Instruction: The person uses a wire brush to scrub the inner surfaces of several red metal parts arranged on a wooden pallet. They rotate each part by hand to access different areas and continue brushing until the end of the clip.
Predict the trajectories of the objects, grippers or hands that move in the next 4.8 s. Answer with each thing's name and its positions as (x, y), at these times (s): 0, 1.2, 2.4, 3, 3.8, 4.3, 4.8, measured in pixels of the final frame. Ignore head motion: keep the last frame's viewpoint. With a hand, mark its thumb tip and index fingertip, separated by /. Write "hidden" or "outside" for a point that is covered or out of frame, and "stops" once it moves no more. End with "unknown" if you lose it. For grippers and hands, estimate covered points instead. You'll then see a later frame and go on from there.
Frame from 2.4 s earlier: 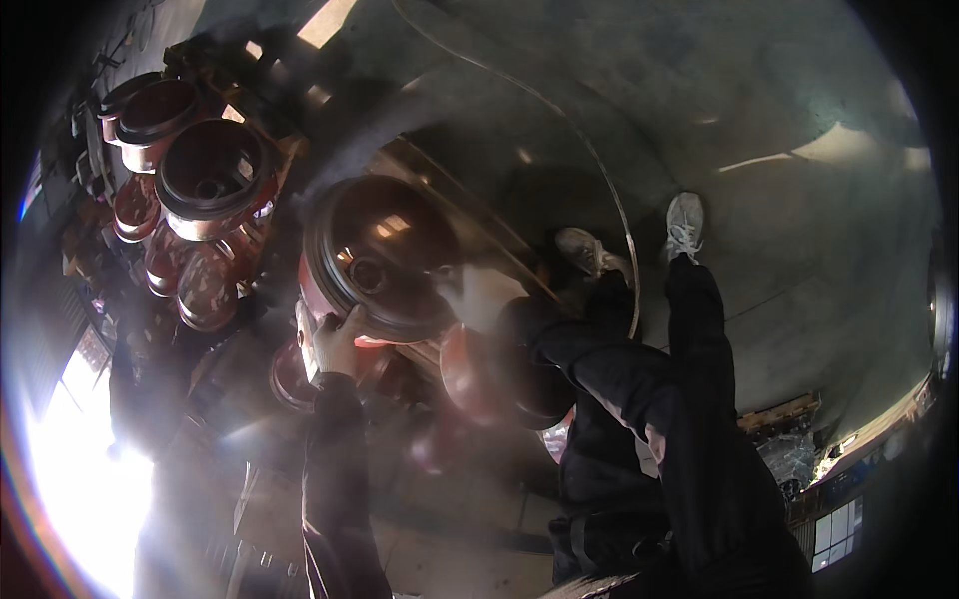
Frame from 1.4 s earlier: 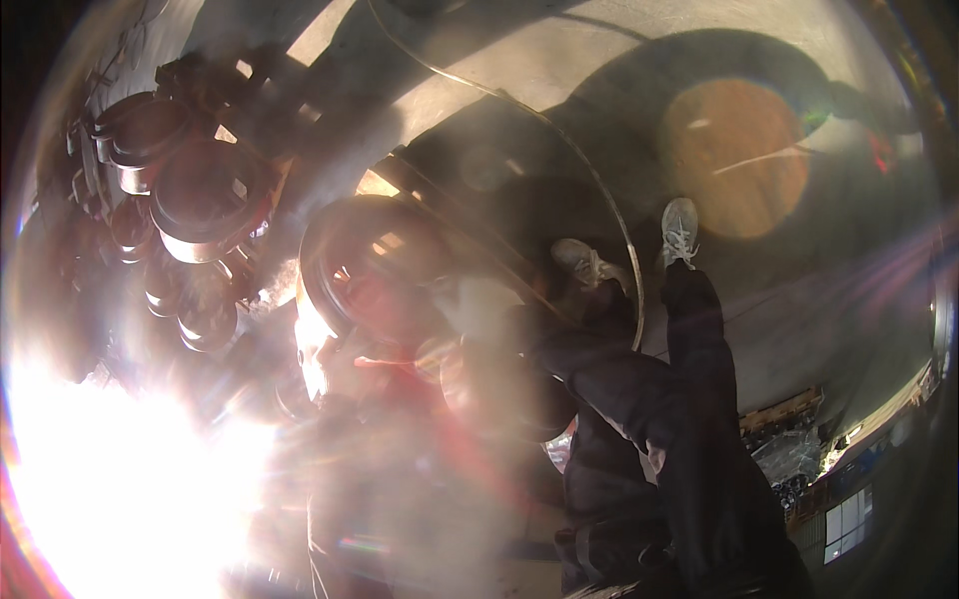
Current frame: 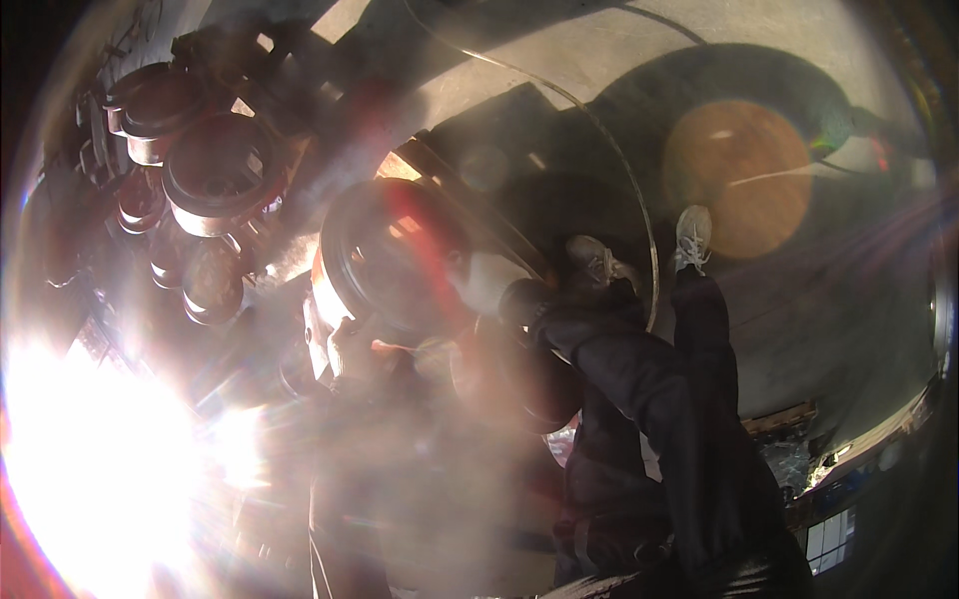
air blow gun with long curved nozzle and hose: (457, 267) (463, 260) (472, 266) (486, 280) (483, 278) (486, 294) (483, 292)
right hand: (449, 268)/(461, 275) (451, 251)/(474, 273) (461, 269)/(488, 285) (481, 286)/(491, 289) (472, 279)/(488, 301) (489, 301)/(500, 313) (485, 301)/(492, 313)

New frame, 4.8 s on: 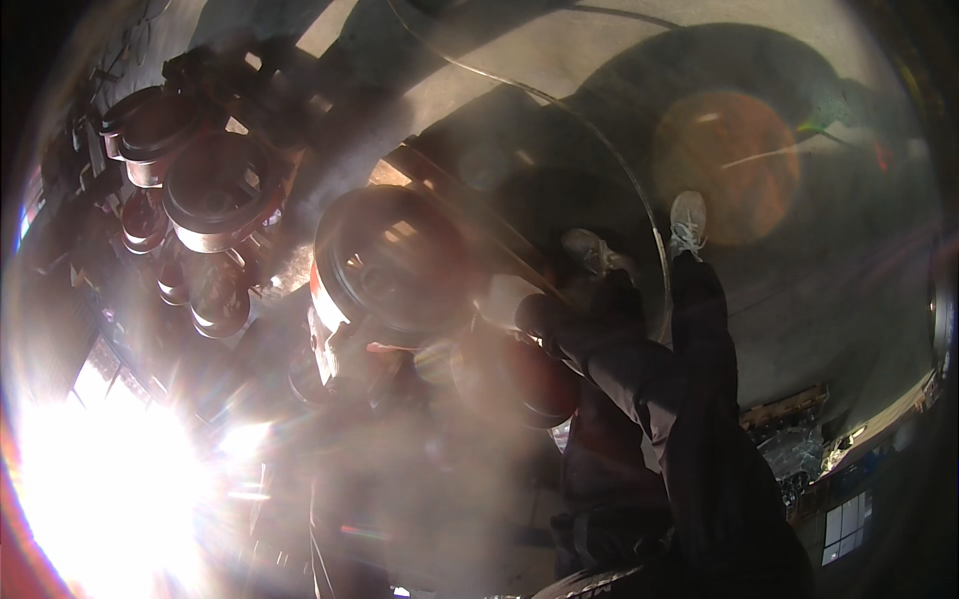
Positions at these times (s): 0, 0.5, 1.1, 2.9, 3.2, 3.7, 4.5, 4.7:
air blow gun with long curved nozzle and hose: (477, 289) (474, 288) (469, 290) (457, 289) (457, 287) (455, 287) (444, 277) (443, 271)
right hand: (478, 298)/(487, 309) (477, 308)/(482, 313) (472, 316)/(479, 315) (454, 293)/(458, 294) (455, 293)/(461, 295) (450, 281)/(453, 283) (438, 278)/(457, 292) (436, 273)/(455, 290)

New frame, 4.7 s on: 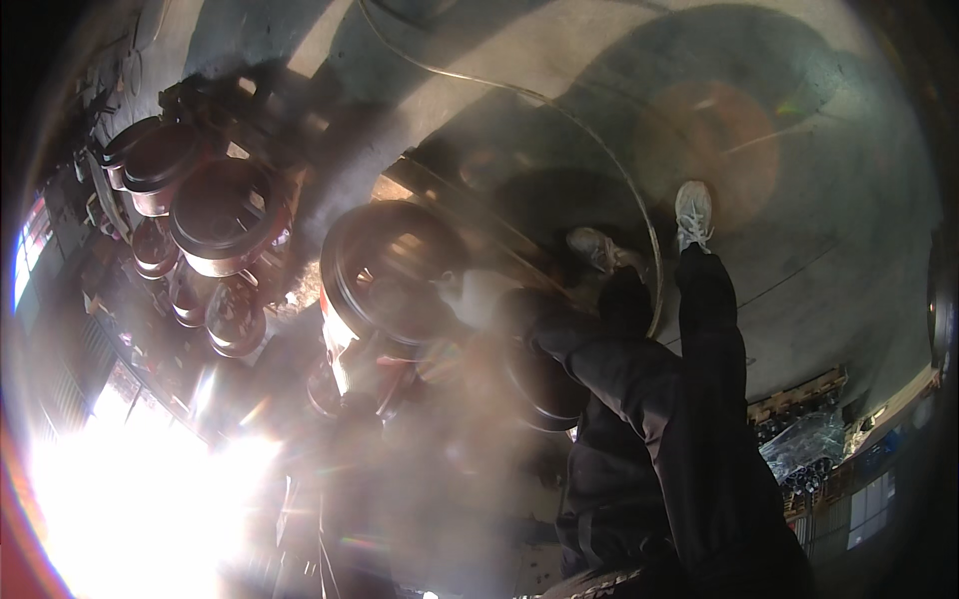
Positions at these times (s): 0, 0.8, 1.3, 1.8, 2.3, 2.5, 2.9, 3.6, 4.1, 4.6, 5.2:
air blow gun with long curved nozzle and hose: (448, 282) (447, 280) (452, 276) (450, 284) (447, 271) (461, 240) (513, 254) (659, 321) (626, 369) (669, 358) (654, 311)
left hand: (379, 329)/(382, 346) (385, 336)/(377, 343) (378, 332)/(377, 344) (379, 331)/(379, 339) (385, 326)/(383, 335) (386, 322)/(387, 330) (389, 316)/(387, 312) (555, 392)/(503, 395) (539, 392)/(506, 392) stops
right hand: (442, 284)/(462, 299) (442, 283)/(461, 297) (447, 283)/(460, 286) (449, 287)/(459, 292) (438, 287)/(465, 278) (439, 268)/(471, 252) (497, 256)/(537, 250) (655, 336)/(669, 309) (625, 380)/(634, 357) (665, 372)/(678, 345) (647, 329)/(661, 315)

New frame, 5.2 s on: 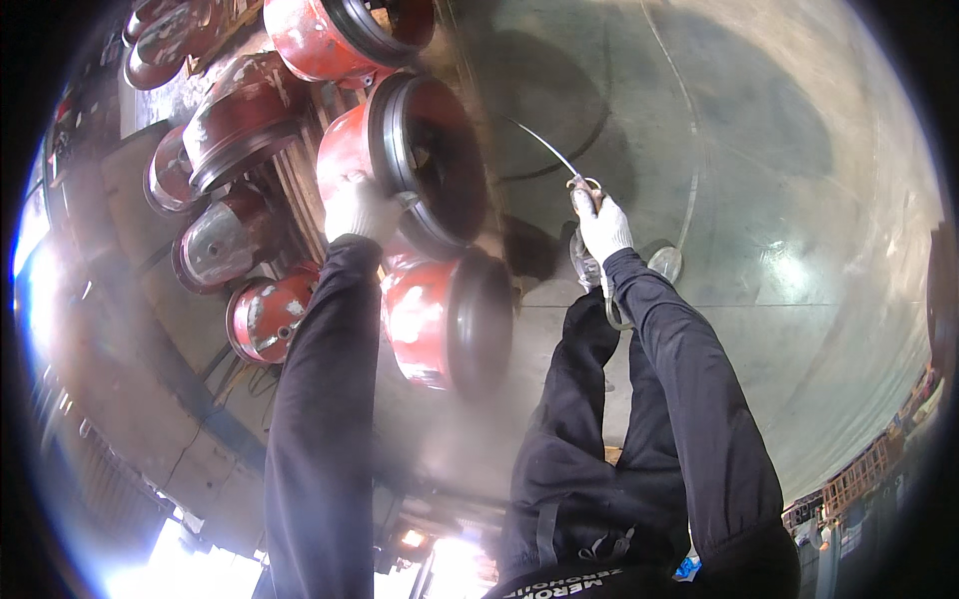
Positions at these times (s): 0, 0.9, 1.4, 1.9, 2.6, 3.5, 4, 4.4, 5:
air blow gun with long curved nozzle and hose: (583, 190) (574, 156) (545, 205) (483, 204) (483, 206) (476, 211) (478, 197) (480, 191) (490, 185)
left hand: (402, 195)/(363, 180) (385, 211)/(358, 208) (381, 217)/(357, 211) (382, 216)/(361, 209) (384, 214)/(362, 209) (384, 218)/(363, 210) (387, 215)/(365, 210) (387, 216)/(365, 209) (384, 220)/(352, 215)
right hand: (569, 197)/(583, 209) (573, 162)/(561, 165) (547, 201)/(536, 211) (483, 204)/(481, 215) (483, 206)/(482, 214) (475, 213)/(473, 224) (480, 196)/(479, 215) (476, 189)/(478, 203) (492, 182)/(489, 206)

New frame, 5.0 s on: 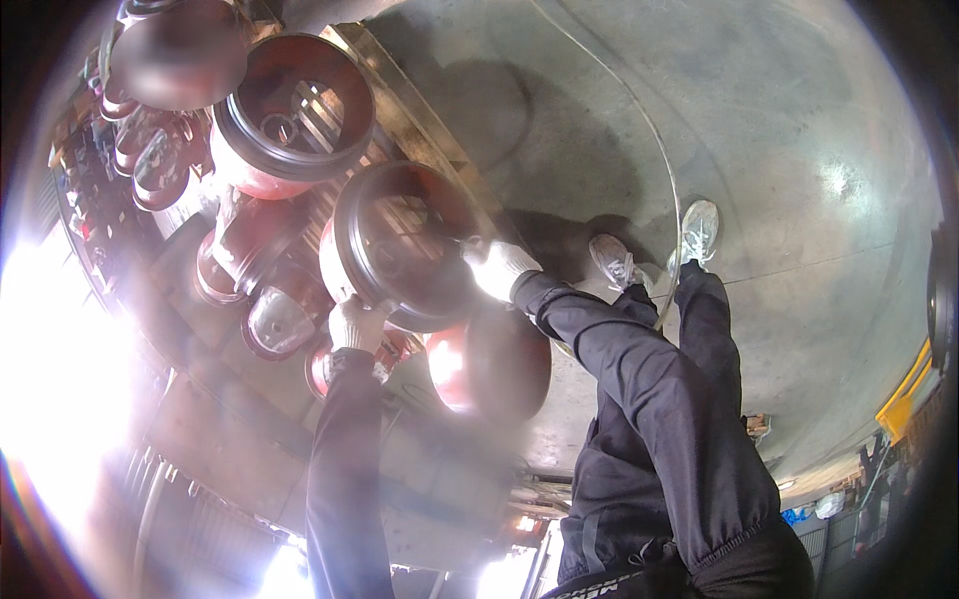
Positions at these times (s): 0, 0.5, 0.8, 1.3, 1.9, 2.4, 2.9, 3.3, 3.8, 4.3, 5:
air blow gun with long curved nozzle and hose: (472, 246) (474, 246) (485, 254) (486, 251) (487, 259) (489, 256) (495, 267) (493, 267) (491, 263) (489, 278) (494, 279)
right hand: (469, 247)/(479, 262) (464, 247)/(480, 251) (477, 256)/(491, 269) (475, 253)/(490, 263) (472, 261)/(494, 263) (480, 257)/(489, 265) (487, 268)/(496, 272) (485, 267)/(492, 279) (485, 263)/(494, 272) (481, 282)/(490, 286) (487, 286)/(494, 279)

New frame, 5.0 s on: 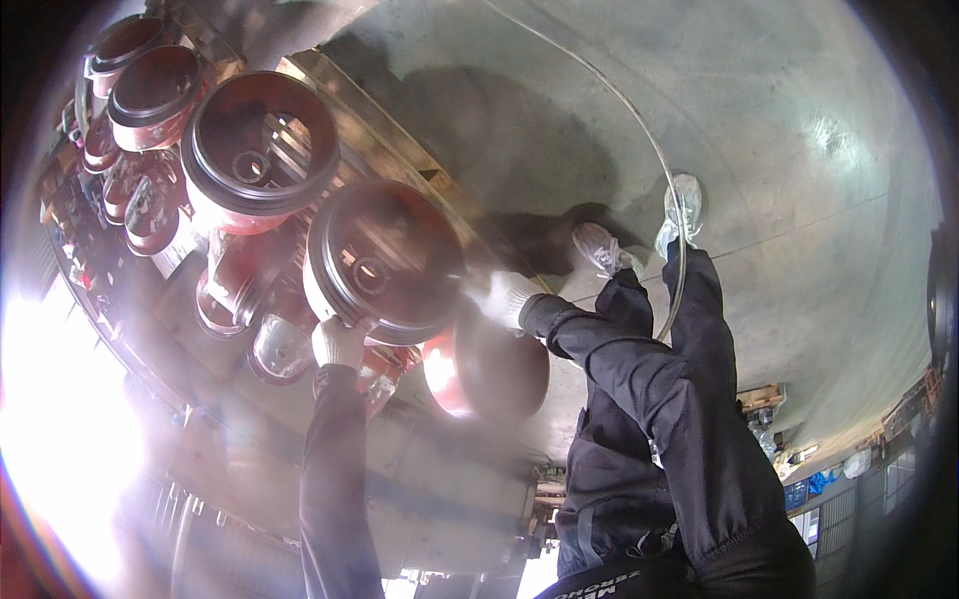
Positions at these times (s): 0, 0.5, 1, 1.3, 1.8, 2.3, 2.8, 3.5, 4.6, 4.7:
air blow gun with long curved nozzle and hose: (474, 283) (467, 285) (460, 285) (453, 285) (447, 273) (447, 270) (473, 260) (588, 249) (579, 366) (577, 373)
left hand: (372, 320)/(354, 320) (373, 322)/(353, 322) (367, 321)/(353, 323) (370, 321)/(354, 321) (371, 319)/(355, 320) (379, 318)/(357, 318) (394, 301)/(368, 298) (472, 379)/(421, 380) (483, 402)/(472, 397) (478, 402)/(471, 401)
right hand: (466, 291)/(474, 283) (462, 297)/(469, 291) (455, 289)/(468, 301) (449, 289)/(463, 300) (444, 282)/(456, 283) (438, 275)/(455, 278) (462, 253)/(486, 256) (579, 260)/(594, 253) (577, 374)/(583, 359) (570, 385)/(574, 368)

